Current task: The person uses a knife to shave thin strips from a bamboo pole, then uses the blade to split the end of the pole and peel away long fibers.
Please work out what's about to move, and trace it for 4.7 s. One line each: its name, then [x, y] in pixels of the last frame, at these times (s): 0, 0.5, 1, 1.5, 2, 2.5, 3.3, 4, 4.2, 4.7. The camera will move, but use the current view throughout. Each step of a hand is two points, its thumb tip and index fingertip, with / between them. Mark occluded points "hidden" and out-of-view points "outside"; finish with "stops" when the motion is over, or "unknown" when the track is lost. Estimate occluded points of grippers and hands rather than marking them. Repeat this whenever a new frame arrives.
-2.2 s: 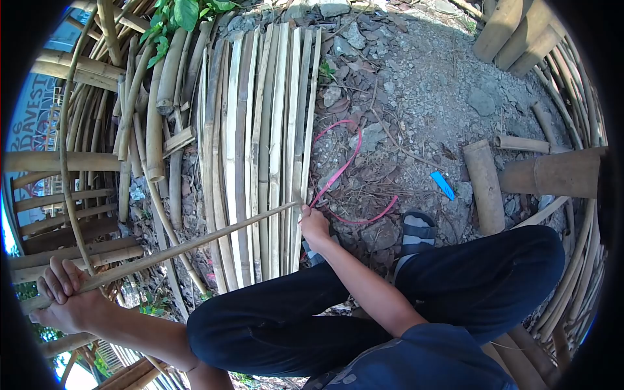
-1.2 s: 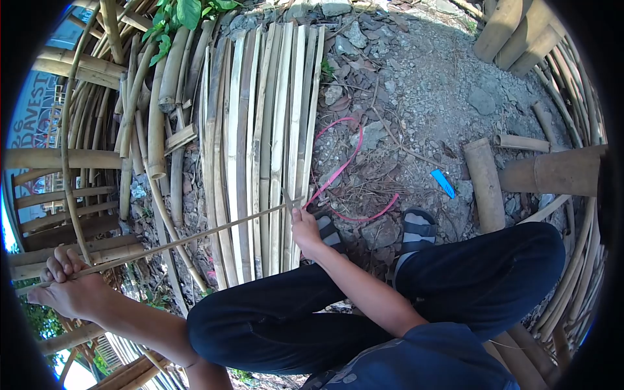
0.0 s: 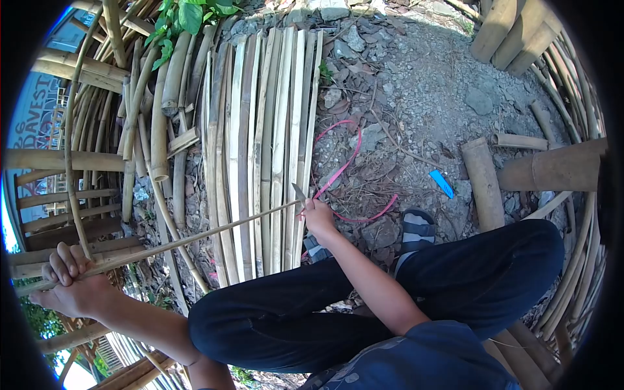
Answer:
long bamboo slat: [175, 244] [178, 240] [179, 240] [180, 240] [175, 242] [176, 241] [163, 257] [175, 244] stops
small knife: [302, 198] [290, 207] [303, 201] [295, 207] [259, 214] [287, 206] [303, 202] [279, 206] [276, 208] [296, 206]
right hand: [307, 198]/[306, 212] [295, 209]/[292, 220] [306, 205]/[305, 217] [298, 211]/[293, 223] [265, 219]/[266, 233] [290, 209]/[287, 222] [306, 203]/[304, 217] [286, 208]/[284, 226] [282, 210]/[279, 229] [302, 208]/[297, 218]

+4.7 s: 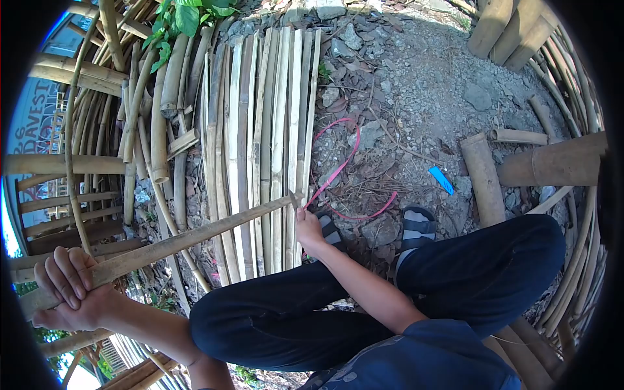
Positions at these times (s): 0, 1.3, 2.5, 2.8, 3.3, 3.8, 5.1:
small knife: [295, 205] [260, 215] [256, 216] [285, 206] [239, 224] [306, 194] [272, 202]
right hand: [302, 207]/[297, 217] [266, 217]/[268, 236] [263, 217]/[264, 237] [288, 209]/[285, 223] [246, 223]/[248, 242] [308, 198]/[304, 209] [278, 199]/[277, 218]

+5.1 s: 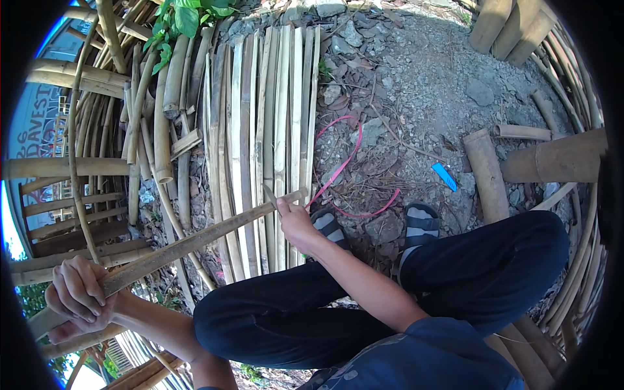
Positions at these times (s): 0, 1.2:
long bamboo slat: [185, 245] [181, 262]
small knife: [275, 201] [301, 194]
left hand: [59, 340]/[74, 316] [73, 356]/[87, 329]
right hand: [280, 197]/[279, 217] [305, 193]/[305, 210]

